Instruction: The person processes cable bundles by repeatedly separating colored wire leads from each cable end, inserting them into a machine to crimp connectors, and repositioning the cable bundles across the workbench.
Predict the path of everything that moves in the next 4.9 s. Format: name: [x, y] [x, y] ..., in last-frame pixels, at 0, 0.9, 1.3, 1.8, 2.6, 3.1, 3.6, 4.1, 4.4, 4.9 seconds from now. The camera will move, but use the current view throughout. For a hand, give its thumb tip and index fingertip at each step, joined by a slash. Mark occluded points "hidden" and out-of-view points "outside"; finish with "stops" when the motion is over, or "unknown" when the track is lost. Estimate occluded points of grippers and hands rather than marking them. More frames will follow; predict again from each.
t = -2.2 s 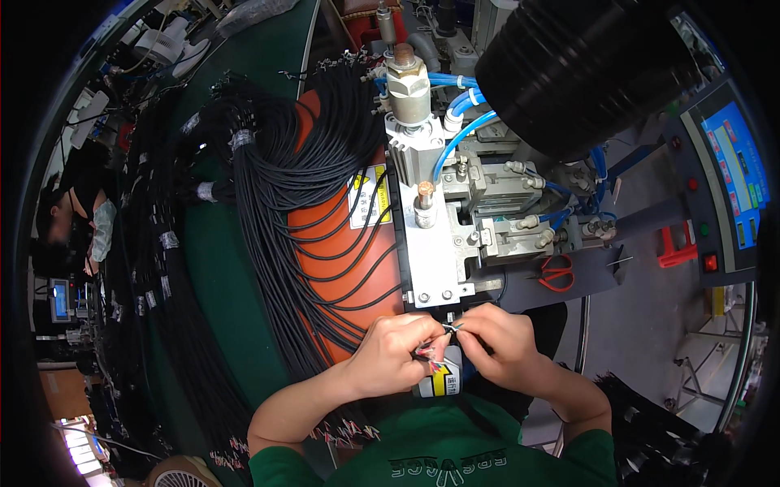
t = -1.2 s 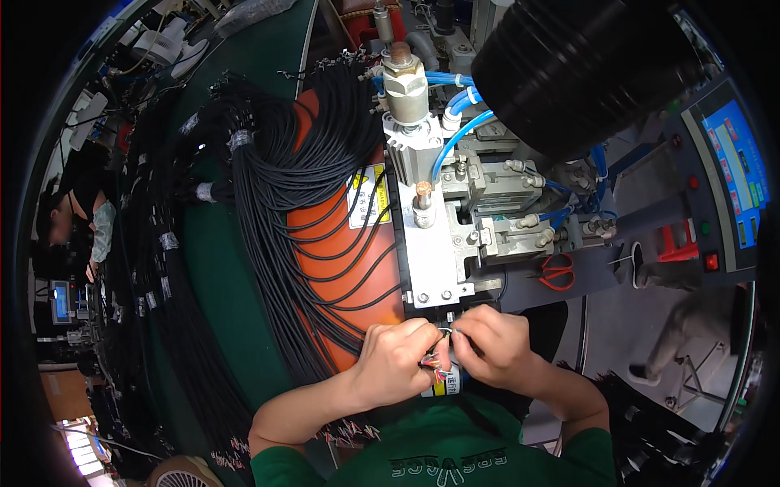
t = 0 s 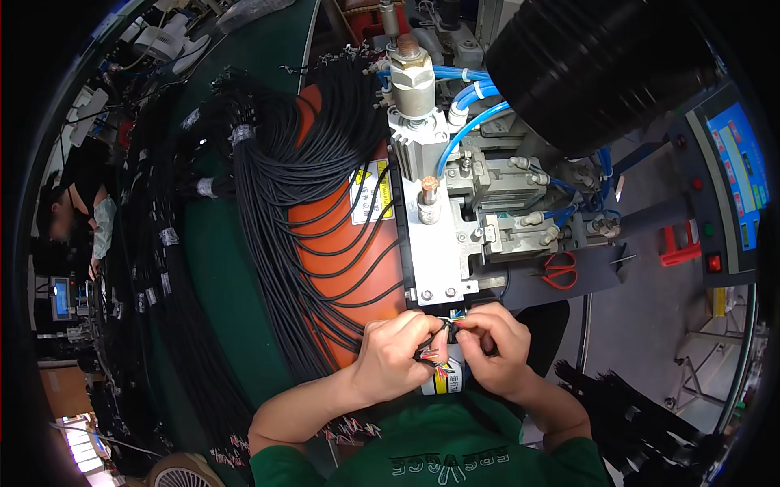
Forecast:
small bunch of black cables with colored leads: [341, 331] [342, 330] [344, 330] [336, 319] [329, 320] [337, 313] stops
left hand: [445, 335]/[438, 329] [423, 356]/[450, 318] [435, 350]/[453, 320] [429, 344]/[444, 317] [424, 354]/[422, 331] [445, 338]/[435, 335] [444, 352]/[436, 350] [444, 357]/[440, 349] [445, 363]/[443, 352] [444, 358]/[448, 344]
right hand: [455, 338]/[461, 325] [462, 325]/[468, 321] [464, 320]/[465, 312] [463, 312]/[468, 310] [453, 338]/[444, 325] [479, 320]/[462, 309] [448, 340]/[451, 318] [470, 331]/[456, 326] [470, 334]/[457, 327] [462, 334]/[466, 329]

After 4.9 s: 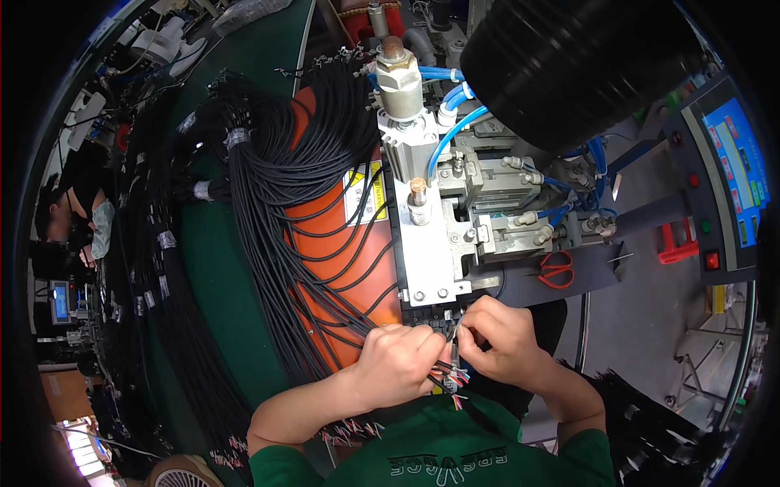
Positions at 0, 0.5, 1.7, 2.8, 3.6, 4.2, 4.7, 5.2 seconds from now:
small bunch of black cables with colored leads: [335, 317] [336, 316] [312, 315] [334, 317] [336, 313] [336, 315] [336, 320] [336, 323]
left hand: [440, 360]/[444, 346] [421, 356]/[449, 318] [385, 336]/[398, 313] [438, 339]/[431, 340] [434, 345]/[428, 349] [422, 356]/[421, 358] [422, 355]/[444, 318] [429, 347]/[448, 317]
right hand: [457, 335]/[461, 330] [457, 322]/[463, 317] [431, 357]/[427, 331] [451, 344]/[446, 311] [458, 327]/[446, 318] [457, 335]/[448, 327] [459, 325]/[466, 324] [458, 319]/[460, 314]

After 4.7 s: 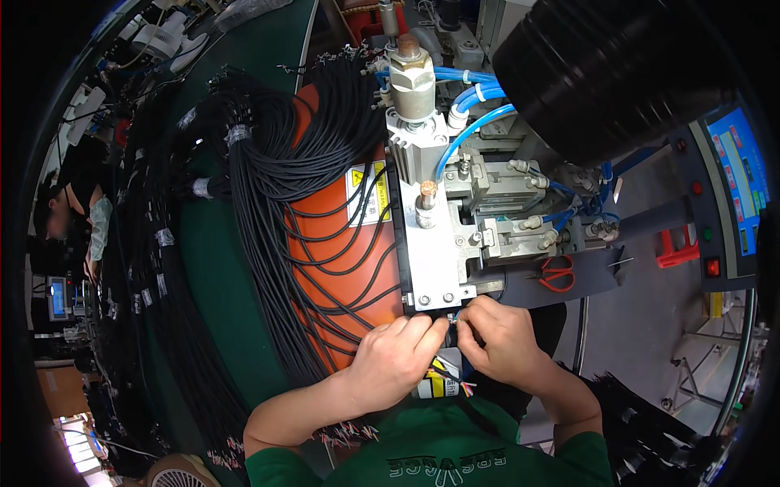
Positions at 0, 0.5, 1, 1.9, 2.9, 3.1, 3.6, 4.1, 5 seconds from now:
small bunch of black cables with colored leads: [336, 321] [336, 324] [301, 314] [331, 310] [333, 315] [335, 316] [332, 320] [332, 320] [321, 326]
left hand: [423, 357]/[445, 320] [430, 349]/[450, 319] [379, 342]/[398, 322] [439, 342]/[441, 331] [445, 350]/[433, 357] [445, 352]/[435, 357] [435, 348]/[438, 331] [429, 355]/[451, 324] [403, 336]/[413, 310]
right hand: [460, 327]/[467, 326] [459, 321]/[461, 316] [450, 320]/[454, 307] [483, 315]/[456, 312] [461, 339]/[449, 330] [463, 333]/[453, 326] [464, 327]/[468, 326] [460, 328]/[463, 320] [441, 374]/[438, 362]

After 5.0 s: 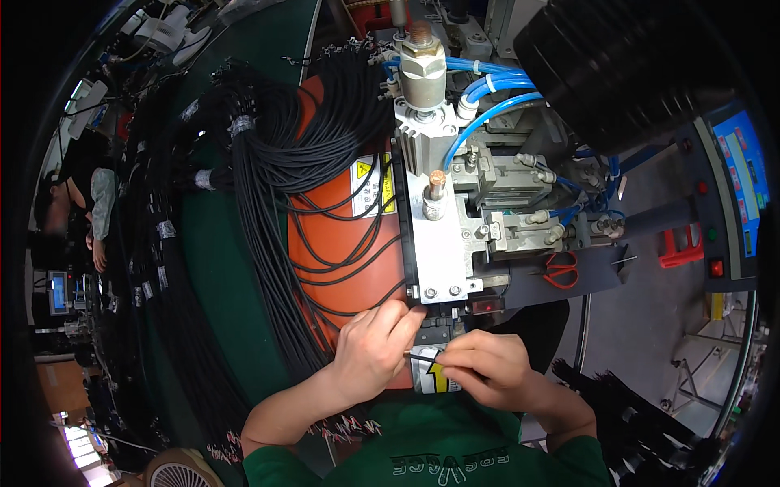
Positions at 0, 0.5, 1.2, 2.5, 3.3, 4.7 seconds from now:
small bunch of black cables with colored leads: [324, 319] [335, 304] [339, 301] [335, 318] [330, 320] [336, 314]
left hand: [407, 330]/[418, 305] [451, 346]/[450, 338] [450, 346]/[446, 347] [431, 350]/[457, 319] [426, 343]/[448, 315] [446, 337]/[441, 329]
right hand: [445, 370]/[442, 358] [458, 346]/[459, 328] [472, 334]/[459, 325] [466, 321]/[471, 318] [463, 315]/[467, 313] [450, 340]/[448, 316]

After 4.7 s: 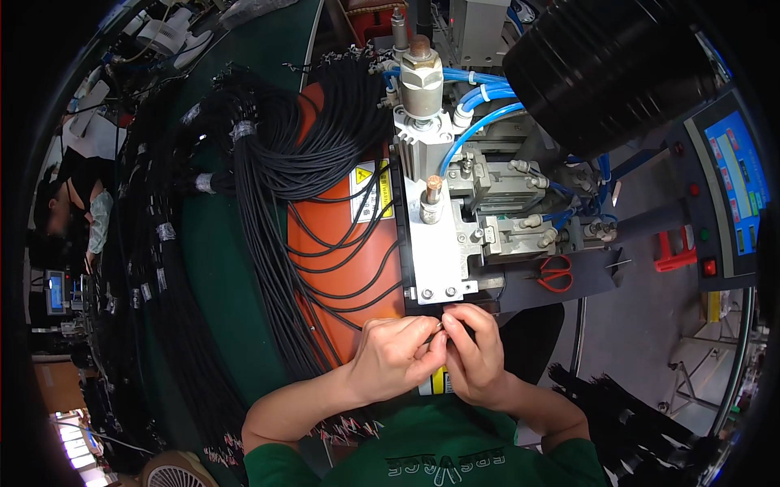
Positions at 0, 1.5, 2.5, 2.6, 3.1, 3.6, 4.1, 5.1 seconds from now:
tied bundle of black cables: [272, 186] [272, 186] [272, 186] [272, 186] [308, 177] [309, 181] [285, 133] [274, 141]
small bunch of black cables with colored leads: [334, 317] [336, 323] [327, 304] [327, 300] hidden hidden hidden hidden
left hand: [441, 339]/[437, 332] [434, 347]/[453, 319] [398, 332]/[408, 310] [397, 324]/[405, 300] [332, 112]/[330, 91] [418, 88]/[394, 67] [288, 35]/[280, 32] [286, 45]/[270, 38]
right hand: [446, 342]/[444, 318] [462, 321]/[463, 315] [466, 317]/[469, 314] [465, 323]/[468, 318] [397, 370]/[396, 361] [398, 370]/[397, 361] [401, 373]/[400, 362] [470, 380]/[458, 383]

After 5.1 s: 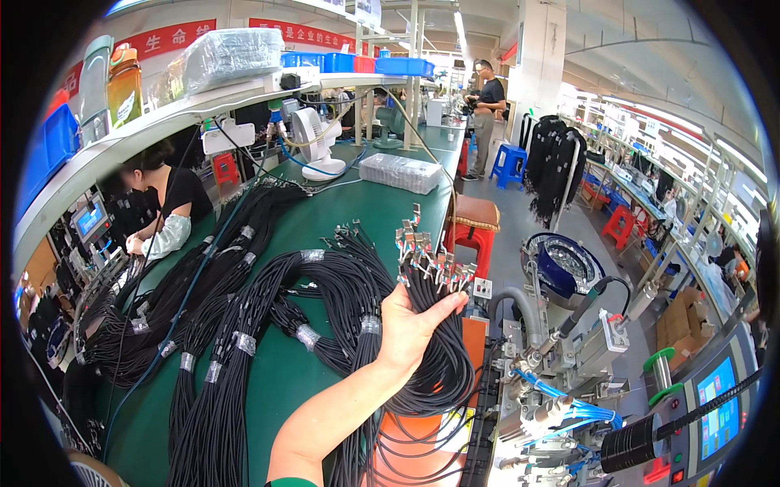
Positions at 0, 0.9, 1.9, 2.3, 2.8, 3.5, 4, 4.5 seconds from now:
tied bundle of black cables: [420, 371] [368, 399] [381, 396] stops
left hand: [459, 297]/[449, 280] [392, 458]/[365, 413] outside outside outside outside outside outside

